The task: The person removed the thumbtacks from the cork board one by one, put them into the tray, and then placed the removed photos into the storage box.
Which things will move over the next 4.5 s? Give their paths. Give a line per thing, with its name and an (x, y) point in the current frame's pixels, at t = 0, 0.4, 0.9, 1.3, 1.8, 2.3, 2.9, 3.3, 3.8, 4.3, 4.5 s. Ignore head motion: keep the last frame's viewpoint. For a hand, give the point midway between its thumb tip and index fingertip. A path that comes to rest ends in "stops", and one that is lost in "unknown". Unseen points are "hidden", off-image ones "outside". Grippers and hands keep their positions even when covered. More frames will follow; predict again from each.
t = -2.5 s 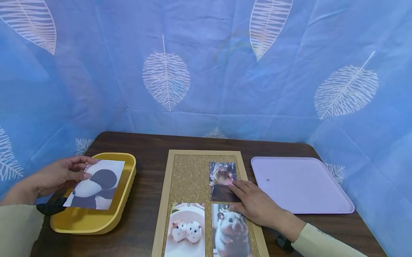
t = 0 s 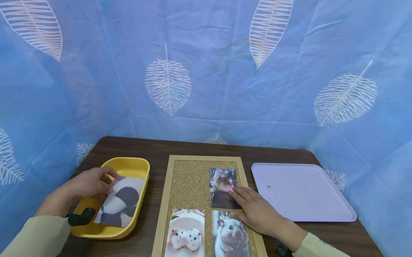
left hand: (120, 185) (130, 176) (167, 172) (193, 169) (220, 177) (222, 180) unknown
right hand: (235, 202) (235, 202) (235, 202) (238, 195) (240, 195) (241, 196) (244, 196) (249, 177) (238, 163) (228, 166) (226, 167)

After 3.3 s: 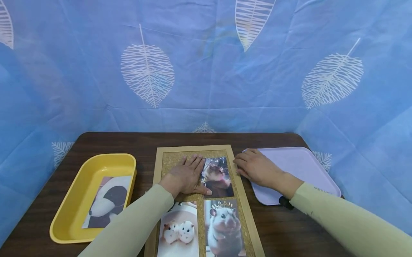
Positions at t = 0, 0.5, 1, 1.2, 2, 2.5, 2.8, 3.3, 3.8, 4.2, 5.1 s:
right hand: (240, 167) (228, 153) (219, 157) (216, 157) (214, 159) stops

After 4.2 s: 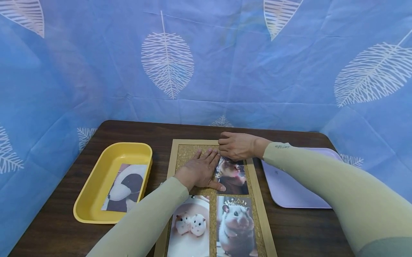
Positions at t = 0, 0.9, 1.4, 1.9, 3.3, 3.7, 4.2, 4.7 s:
small metal thumbtack: hidden hidden hidden (225, 157) (229, 152) (243, 153) (272, 160) (293, 171)
right hand: (229, 155) (229, 155) (229, 155) (229, 155) (235, 151) (248, 148) (276, 151) (299, 165)

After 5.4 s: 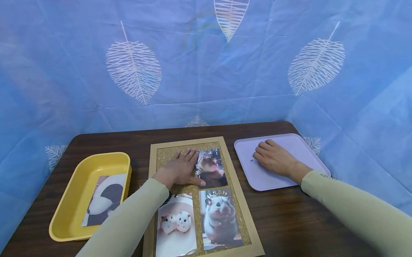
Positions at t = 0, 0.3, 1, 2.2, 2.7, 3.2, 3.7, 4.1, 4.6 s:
right hand: (263, 157) (257, 157) (230, 167) (227, 175) stops

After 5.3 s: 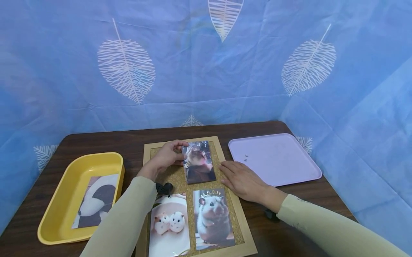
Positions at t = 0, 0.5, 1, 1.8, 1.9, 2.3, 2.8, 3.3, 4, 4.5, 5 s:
dark photo of a brown hamster: (199, 162) (193, 160) (181, 161) (125, 164) (116, 166) (87, 180) (80, 193) (87, 198) (90, 199) stops
left hand: (193, 151) (187, 148) (177, 147) (122, 150) (113, 152) (86, 163) (83, 176) (90, 180) (92, 183) (92, 184) (85, 184)

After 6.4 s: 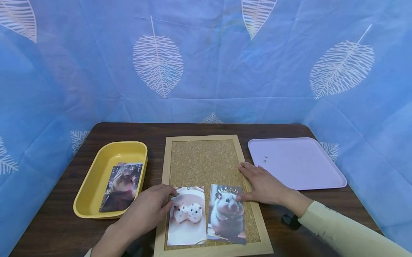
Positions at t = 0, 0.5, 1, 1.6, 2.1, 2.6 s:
left hand: (180, 202) (189, 210) stops
right hand: (242, 182) (243, 177) (243, 176) (239, 172) (218, 171) (196, 178)

